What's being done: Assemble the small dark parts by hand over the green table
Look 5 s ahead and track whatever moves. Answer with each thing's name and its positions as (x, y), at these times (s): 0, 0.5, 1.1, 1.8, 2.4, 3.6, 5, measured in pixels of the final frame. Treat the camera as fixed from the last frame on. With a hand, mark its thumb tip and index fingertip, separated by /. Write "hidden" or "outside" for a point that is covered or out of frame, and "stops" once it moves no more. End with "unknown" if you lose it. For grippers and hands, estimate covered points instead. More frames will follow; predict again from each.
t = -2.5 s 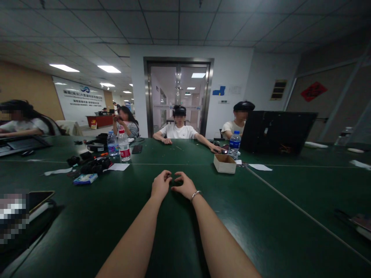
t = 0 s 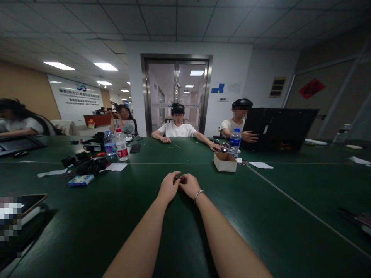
right hand: (179, 184)/(180, 181) (179, 177)/(179, 173) (179, 178)/(180, 174) (180, 177)/(181, 173) stops

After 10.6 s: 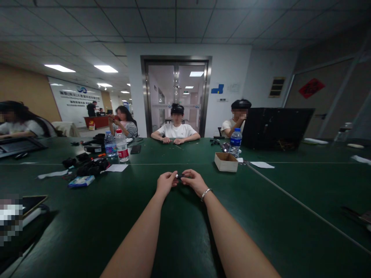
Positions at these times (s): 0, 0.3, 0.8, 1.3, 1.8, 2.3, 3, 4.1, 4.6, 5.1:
right hand: (181, 179)/(184, 174) (182, 179)/(184, 174) (180, 181)/(183, 175) (179, 184)/(178, 179) stops

